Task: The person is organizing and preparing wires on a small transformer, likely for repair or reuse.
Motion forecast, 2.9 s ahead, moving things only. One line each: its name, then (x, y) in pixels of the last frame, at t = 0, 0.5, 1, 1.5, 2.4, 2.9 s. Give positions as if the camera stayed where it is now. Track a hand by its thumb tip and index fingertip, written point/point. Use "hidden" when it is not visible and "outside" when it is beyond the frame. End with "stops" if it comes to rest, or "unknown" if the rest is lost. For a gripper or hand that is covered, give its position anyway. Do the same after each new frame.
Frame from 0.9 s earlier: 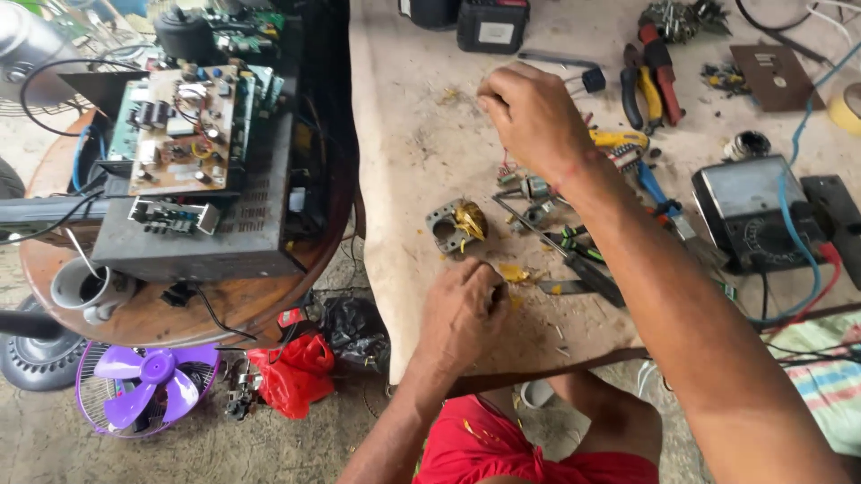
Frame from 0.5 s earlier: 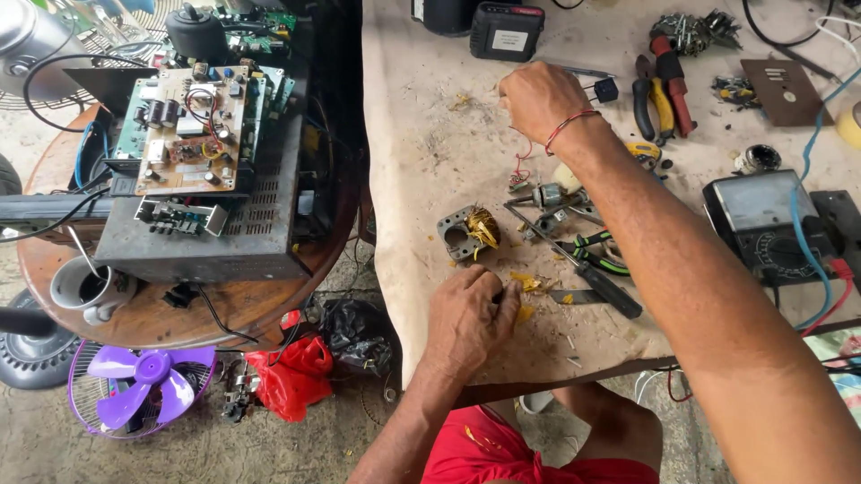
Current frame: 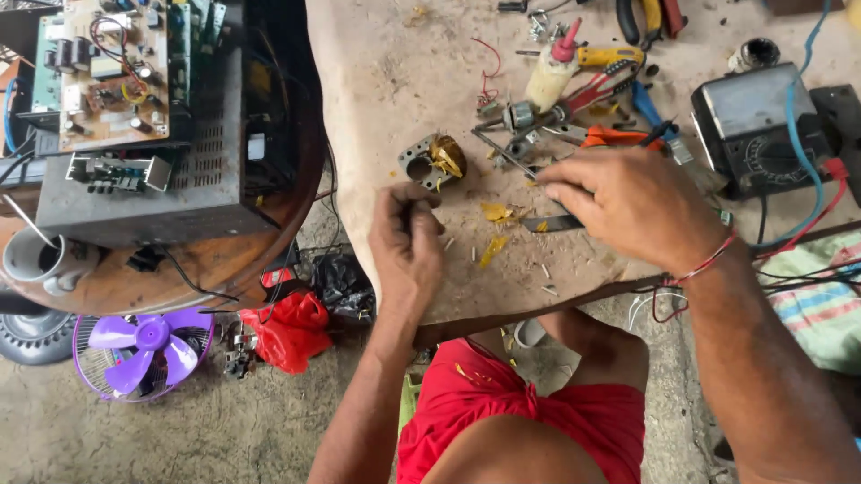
crumpled yellow tape piece: (496, 212) (504, 207) (513, 200) (489, 208) stops
left hand: (414, 211)/(425, 200) (385, 195)/(398, 195) (456, 222)/(460, 208) (470, 222)/(475, 219) (465, 218)/(466, 218) (475, 228)/(475, 199)
right hand: (552, 190)/(541, 178) (507, 205)/(491, 203) (527, 201)/(507, 197) (518, 212)/(507, 197) (508, 203)/(496, 205) (491, 210)/(485, 198)

